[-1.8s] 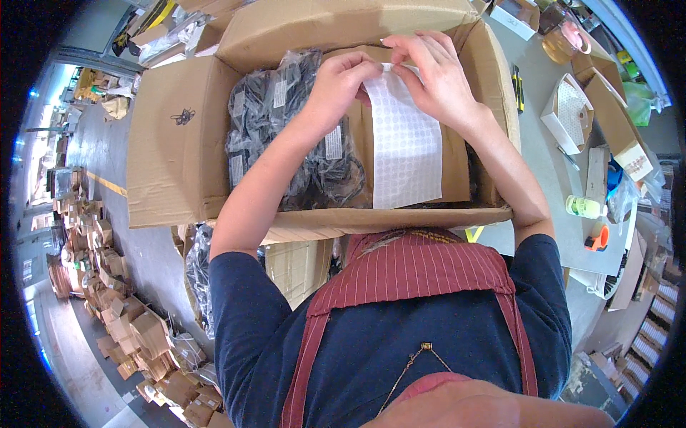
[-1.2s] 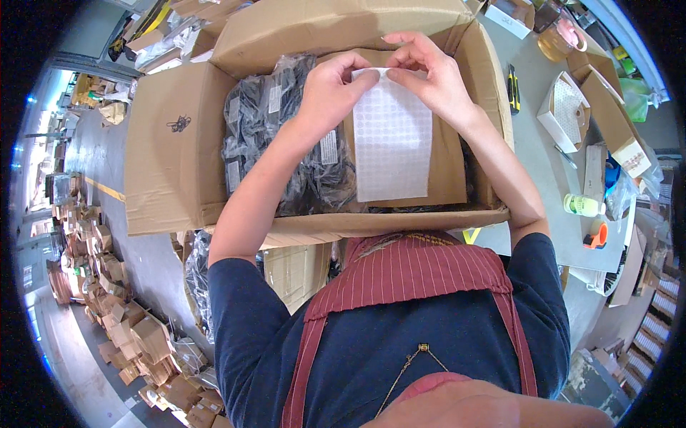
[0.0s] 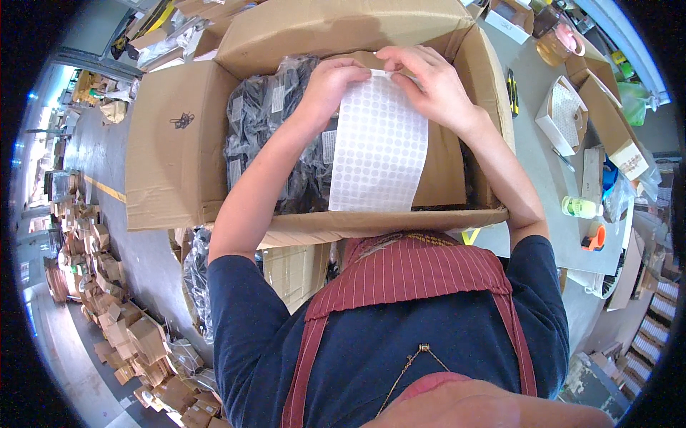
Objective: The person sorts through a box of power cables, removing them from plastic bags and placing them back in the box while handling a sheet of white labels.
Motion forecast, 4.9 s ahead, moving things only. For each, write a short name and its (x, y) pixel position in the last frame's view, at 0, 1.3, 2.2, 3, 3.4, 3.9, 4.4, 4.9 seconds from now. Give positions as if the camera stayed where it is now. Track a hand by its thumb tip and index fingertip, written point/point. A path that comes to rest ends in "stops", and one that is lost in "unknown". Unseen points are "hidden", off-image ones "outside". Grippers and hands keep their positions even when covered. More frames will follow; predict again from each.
sheet of white round labels: (379, 144) (416, 144) stops
black power cable in clear plastic bag: (290, 94) (290, 94) (294, 92) (301, 91) (319, 78) (337, 52) (369, 70) (377, 76)
left hand: (364, 74)/(369, 77) (330, 77)/(317, 60) (319, 89)/(312, 68) (322, 85)/(308, 75) (337, 72)/(324, 67) (334, 42)/(320, 34) (323, 42)/(343, 44) (342, 43)/(361, 48)
right hand: (402, 75)/(384, 53) (417, 81)/(396, 36) (402, 77)/(393, 39) (405, 74)/(397, 37) (410, 67)/(406, 30) (422, 58)/(429, 16) (421, 56)/(428, 19) (419, 44)/(422, 23)

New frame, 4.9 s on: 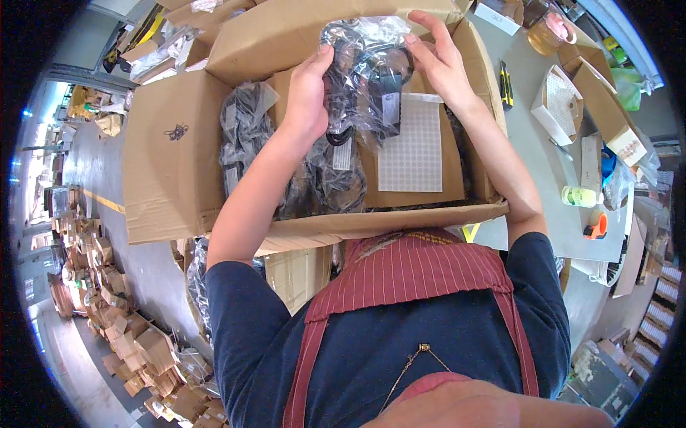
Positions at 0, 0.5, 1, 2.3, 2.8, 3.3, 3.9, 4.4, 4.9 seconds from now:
black power cable in clear plastic bag: (367, 77) (360, 79) (371, 76) (404, 80) (406, 144) (408, 148) (419, 145) (415, 134) (416, 133)
left hand: (330, 46)/(350, 49) (347, 52)/(348, 45) (345, 50)/(340, 45) (362, 91)/(370, 65) (382, 124)/(408, 120) (382, 126)/(408, 118) (402, 133)/(421, 118) (375, 89)/(380, 81) (352, 57)/(366, 59)
right hand: (407, 41)/(410, 20) (392, 62)/(403, 15) (402, 56)/(409, 13) (438, 25)/(426, 13) (409, 42)/(408, 25) (383, 71)/(384, 40) (384, 72)/(376, 49) (402, 72)/(393, 42) (390, 76)/(382, 41)

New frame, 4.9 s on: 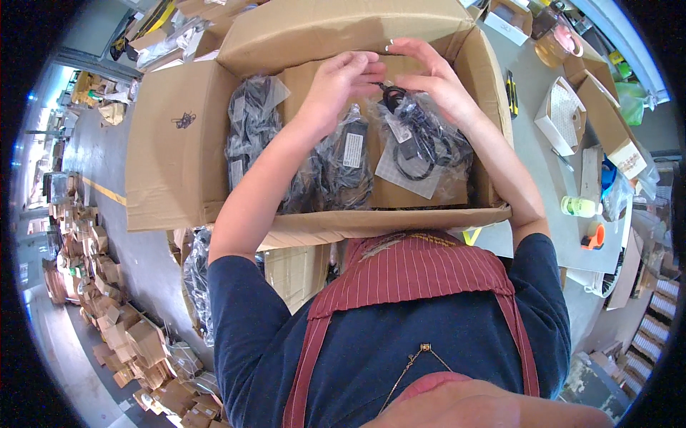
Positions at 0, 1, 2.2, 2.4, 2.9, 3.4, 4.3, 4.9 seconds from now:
black power cable in clear plastic bag: (426, 135) (423, 135) (422, 135) (422, 135) (419, 135) (417, 131) (398, 158) (399, 156)
left hand: (366, 56)/(379, 59) (362, 55)/(376, 59) (374, 69)/(381, 87) (373, 72)/(378, 85) (376, 85)/(387, 95) (372, 62)/(383, 76) (384, 78)/(385, 95) (380, 76)/(381, 94)
right hand: (403, 78)/(396, 43) (400, 81)/(395, 45) (398, 83)/(396, 39) (397, 86)/(394, 43) (393, 86)/(395, 37) (403, 77)/(402, 32) (420, 56)/(422, 30) (412, 64)/(408, 39)

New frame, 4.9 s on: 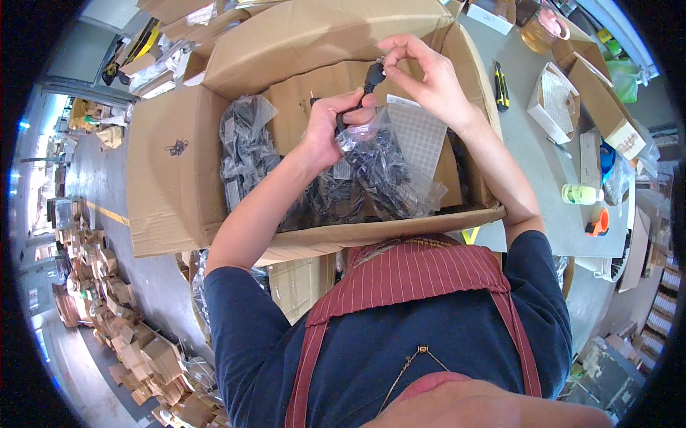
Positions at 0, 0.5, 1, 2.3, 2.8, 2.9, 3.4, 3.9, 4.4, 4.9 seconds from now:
left hand: (359, 86)/(362, 104) (360, 87)/(362, 104) (361, 88)/(363, 104) (363, 89)/(366, 106) (362, 91)/(367, 107) (363, 91)/(368, 107) (364, 92)/(370, 108) (369, 94)/(378, 111) stops
right hand: (391, 70)/(383, 45) (393, 69)/(383, 46) (391, 66)/(383, 48) (390, 68)/(382, 54) (388, 71)/(377, 58) (389, 72)/(377, 57) (389, 71)/(386, 50) (387, 60)/(395, 42) (386, 61)/(375, 52) (393, 61)/(356, 53)

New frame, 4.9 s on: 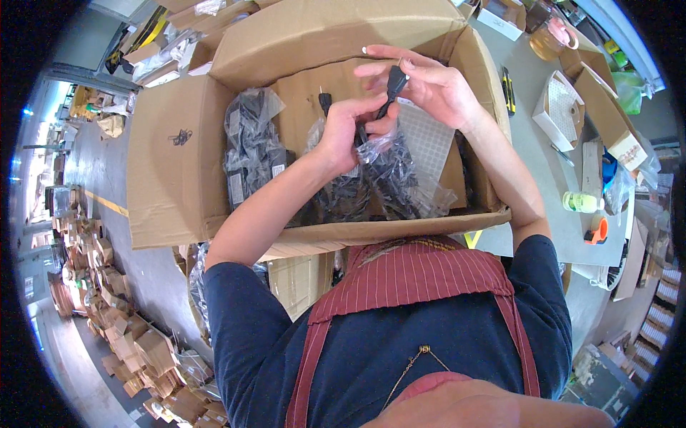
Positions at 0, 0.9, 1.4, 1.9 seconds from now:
black power cable in clear plastic bag: (397, 171) (399, 172) (386, 162) (357, 149)
left hand: (380, 91)/(390, 114) (390, 95)/(400, 117) (337, 58)/(347, 78) (268, 51)/(281, 64)
right hand: (409, 61)/(371, 51) (419, 81)/(372, 53) (452, 40)/(423, 29) (443, 43)/(420, 36)

